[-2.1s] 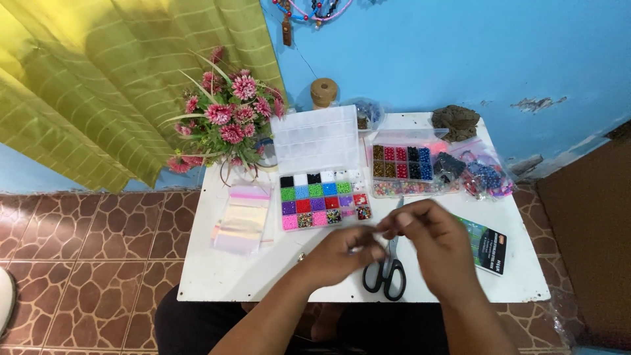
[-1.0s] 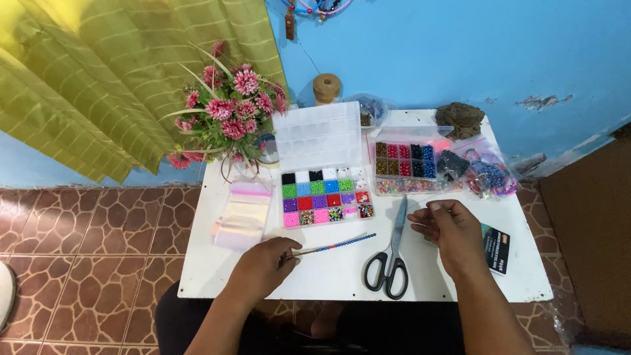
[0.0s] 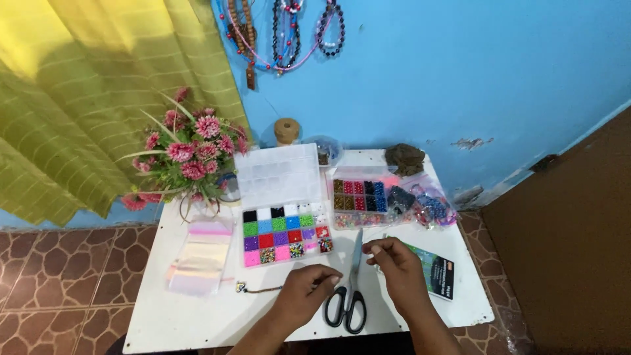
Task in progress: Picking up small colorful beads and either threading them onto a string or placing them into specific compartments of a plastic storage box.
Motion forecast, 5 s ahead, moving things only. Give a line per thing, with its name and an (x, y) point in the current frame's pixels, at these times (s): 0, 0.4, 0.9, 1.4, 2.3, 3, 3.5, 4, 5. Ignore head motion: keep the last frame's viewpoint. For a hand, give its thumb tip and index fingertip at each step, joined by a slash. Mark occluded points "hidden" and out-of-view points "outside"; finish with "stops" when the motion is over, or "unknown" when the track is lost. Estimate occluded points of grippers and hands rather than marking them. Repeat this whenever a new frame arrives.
beaded string with metal charm: (279, 288) (305, 271) (332, 254) (328, 253) (331, 253) (314, 265) (313, 270) (305, 283) (305, 282)
left hand: (336, 276)/(342, 276) (365, 221)/(371, 213) (375, 208)/(377, 203) (372, 203)/(374, 205) (369, 204)/(372, 206) (381, 203)/(386, 198) (326, 236)/(326, 227) (313, 251)/(312, 236) (316, 257)/(315, 239)
right hand: (375, 246)/(369, 251) (381, 251)/(378, 253) (377, 253)/(373, 255) (377, 252)/(372, 256) (377, 253)/(372, 256) (377, 255)/(371, 257) (361, 254)/(352, 251) (331, 258)/(329, 267) (325, 265)/(322, 270)

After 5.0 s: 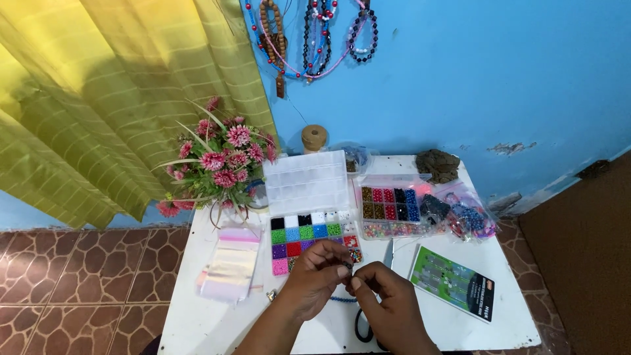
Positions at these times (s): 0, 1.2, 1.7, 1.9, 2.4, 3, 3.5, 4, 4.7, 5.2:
small black beads: (349, 267) (349, 268) (349, 268) (349, 268) (349, 268) (354, 277) (354, 278) (355, 282) (352, 270) (350, 262)
left hand: (346, 271)/(344, 252) (346, 273)/(344, 255) (345, 275)/(344, 257) (346, 275)/(345, 257) (346, 276)/(344, 257) (350, 281)/(351, 265) (349, 280)/(351, 267) (351, 281)/(350, 273) (349, 272)/(347, 268) (343, 261)/(339, 256)
right hand: (356, 281)/(353, 286) (356, 283)/(353, 289) (356, 283)/(353, 289) (357, 283)/(354, 290) (357, 284)/(354, 290) (358, 287)/(358, 293) (360, 282)/(357, 291) (359, 287)/(356, 293) (357, 281)/(357, 288) (370, 267)/(364, 268)

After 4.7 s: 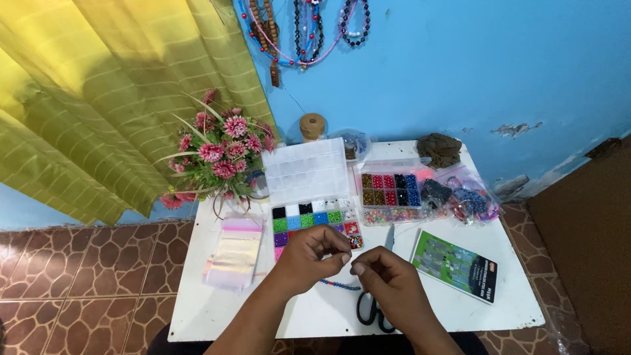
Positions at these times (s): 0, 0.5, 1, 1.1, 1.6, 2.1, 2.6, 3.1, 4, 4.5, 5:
small black beads: (351, 255) (349, 247) (345, 246) (345, 245) (342, 241) (345, 242) (344, 245) (344, 247) (350, 259) (357, 256) hidden
left hand: (347, 257)/(345, 253) (342, 247)/(338, 242) (338, 249)/(338, 238) (338, 248)/(338, 240) (336, 243)/(333, 237) (338, 243)/(335, 237) (335, 246)/(335, 240) (337, 246)/(337, 242) (348, 264)/(347, 253) (352, 256)/(353, 250) (354, 249)/(356, 244)
right hand: (356, 265)/(356, 272) (367, 251)/(362, 252) (361, 257)/(358, 258) (360, 258)/(358, 260) (358, 258)/(355, 258) (358, 256)/(356, 257) (354, 260)/(350, 258) (354, 261)/(353, 263) (354, 266)/(354, 270) (361, 260)/(359, 266) (367, 255)/(356, 247)

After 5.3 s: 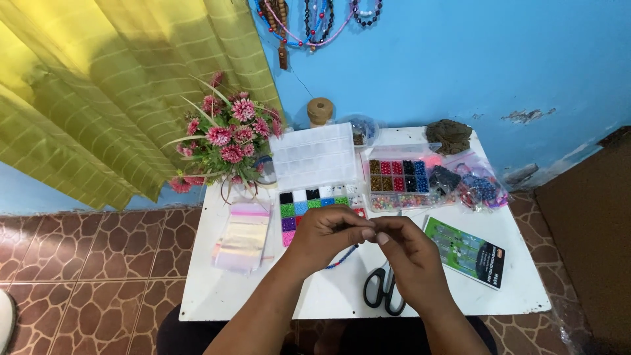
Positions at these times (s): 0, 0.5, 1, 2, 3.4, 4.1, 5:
beaded string with metal charm: (335, 264) (336, 264) (335, 265) (347, 268) (355, 269) (346, 268) (333, 270)
small black beads: hidden hidden hidden hidden hidden (364, 241) (377, 240)
left hand: (371, 232)/(372, 229) (372, 236)/(373, 232) (371, 234)/(374, 236) (347, 231)/(345, 213) (352, 234)/(350, 216) (358, 241)/(357, 224) (365, 225)/(368, 207)
right hand: (380, 235)/(372, 226) (376, 240)/(374, 239) (371, 241)/(372, 243) (365, 247)/(366, 251) (365, 251)/(365, 251) (367, 250)/(367, 252) (371, 238)/(364, 231)

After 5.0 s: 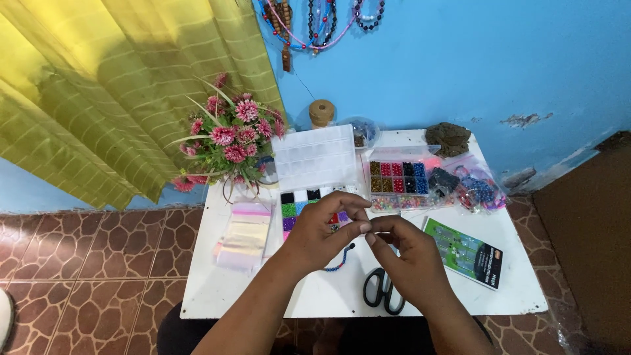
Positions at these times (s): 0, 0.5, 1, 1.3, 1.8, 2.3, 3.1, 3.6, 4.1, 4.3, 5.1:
beaded string with metal charm: (334, 268) (353, 246) (352, 244) (344, 257) stops
small black beads: (377, 239) (385, 238) (408, 229) (393, 240) stops
left hand: (366, 224)/(368, 207) (355, 254)/(355, 258) (314, 253)/(320, 254) (307, 272)/(312, 258) (299, 275)/(306, 256) (304, 273)/(307, 259) (298, 273)/(307, 256) stops
right hand: (371, 237)/(365, 231) (449, 198)/(448, 196) (477, 197)/(475, 198) (448, 211)/(443, 212) (441, 222)/(438, 225) (443, 223)/(440, 225) (441, 225)/(437, 227) stops

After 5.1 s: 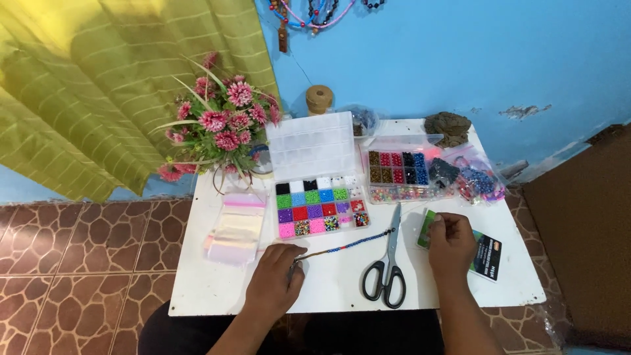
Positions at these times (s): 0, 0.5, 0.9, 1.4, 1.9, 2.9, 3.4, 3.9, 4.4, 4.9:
beaded string with metal charm: (342, 248) (341, 248) (343, 247) (344, 244) (340, 232) (352, 222) (358, 221) (356, 224) (369, 223) (375, 219)
small black beads: (389, 231) (387, 232) (388, 232) (390, 227) (367, 202) (387, 201) (398, 196) (401, 199) (408, 196) (414, 195)
left hand: (297, 269)/(305, 251) (299, 271)/(305, 252) (298, 271)/(305, 252) (295, 268)/(301, 246) (312, 266)/(310, 256) (343, 234)/(345, 229) (316, 251)/(319, 244) (314, 253)/(315, 246) (311, 252)/(312, 245) (286, 248)/(290, 240)
right hand: (440, 219)/(438, 218) (435, 221)/(435, 220) (429, 224)/(428, 220) (413, 205)/(407, 203) (375, 166)/(374, 168) (411, 161)/(413, 165) (419, 160)/(421, 163) (421, 163)/(422, 166) (426, 162)/(428, 165) (433, 157)/(436, 161)

